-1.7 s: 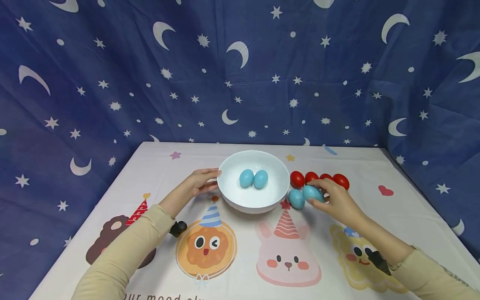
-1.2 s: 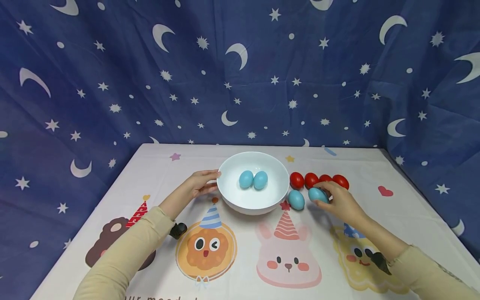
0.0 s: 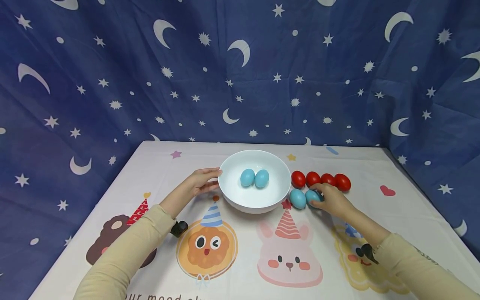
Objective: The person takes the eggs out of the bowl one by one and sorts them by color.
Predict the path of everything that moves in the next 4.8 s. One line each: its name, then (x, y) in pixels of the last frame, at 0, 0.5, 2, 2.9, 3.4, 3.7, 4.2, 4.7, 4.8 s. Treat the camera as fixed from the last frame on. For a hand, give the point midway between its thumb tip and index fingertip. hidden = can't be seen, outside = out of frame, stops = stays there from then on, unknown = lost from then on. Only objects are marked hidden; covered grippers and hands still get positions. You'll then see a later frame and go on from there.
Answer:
right hand: (309, 196) (310, 196) (310, 184) (288, 175) (275, 172) (270, 172) (263, 171) (260, 174) (260, 174)

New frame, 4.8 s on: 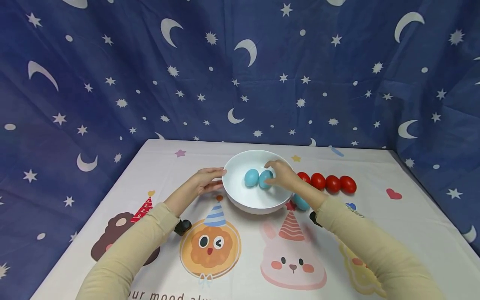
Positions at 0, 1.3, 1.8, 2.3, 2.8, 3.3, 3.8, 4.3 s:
light blue egg: (265, 179) (266, 181) (267, 180) (269, 177) (272, 177) (276, 179) (277, 182) (285, 182)
right hand: (264, 175) (260, 182) (263, 180) (264, 177) (266, 178) (270, 179) (272, 182) (278, 183)

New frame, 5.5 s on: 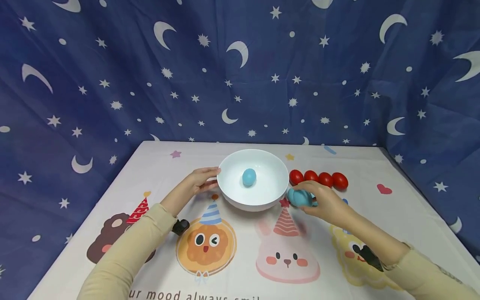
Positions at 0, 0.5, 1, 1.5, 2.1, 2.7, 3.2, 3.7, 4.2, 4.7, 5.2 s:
light blue egg: (302, 198) (321, 202) (331, 199) (331, 196) (331, 199) stops
right hand: (297, 199) (314, 202) (324, 201) (326, 197) (325, 200) (323, 199) (324, 197) (323, 190) (306, 183) (285, 178) (266, 175)

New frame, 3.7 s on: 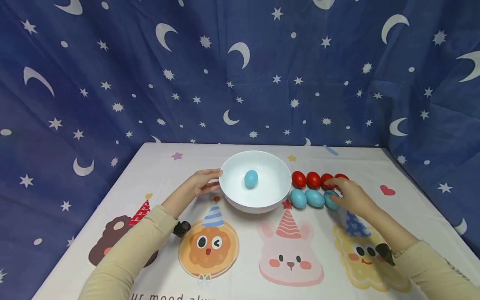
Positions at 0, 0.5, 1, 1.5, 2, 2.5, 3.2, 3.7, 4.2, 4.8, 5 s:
right hand: (326, 191) (309, 185) (287, 179) (268, 176) (252, 171) (247, 174) (246, 181) (251, 189) stops

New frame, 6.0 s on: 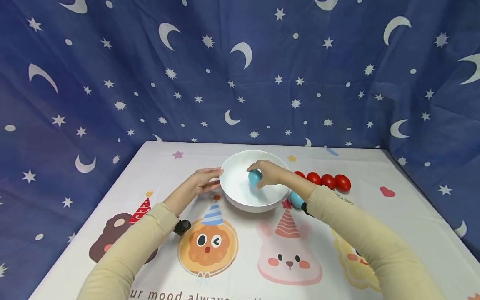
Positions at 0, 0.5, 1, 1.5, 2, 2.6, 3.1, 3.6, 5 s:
light blue egg: (255, 178) (254, 175) (257, 176) (264, 177) (267, 178) (282, 182) (302, 187) (318, 197) (351, 197)
right hand: (252, 180) (250, 175) (253, 177) (260, 176) (263, 178) (279, 182) (298, 188) (316, 198) (347, 197)

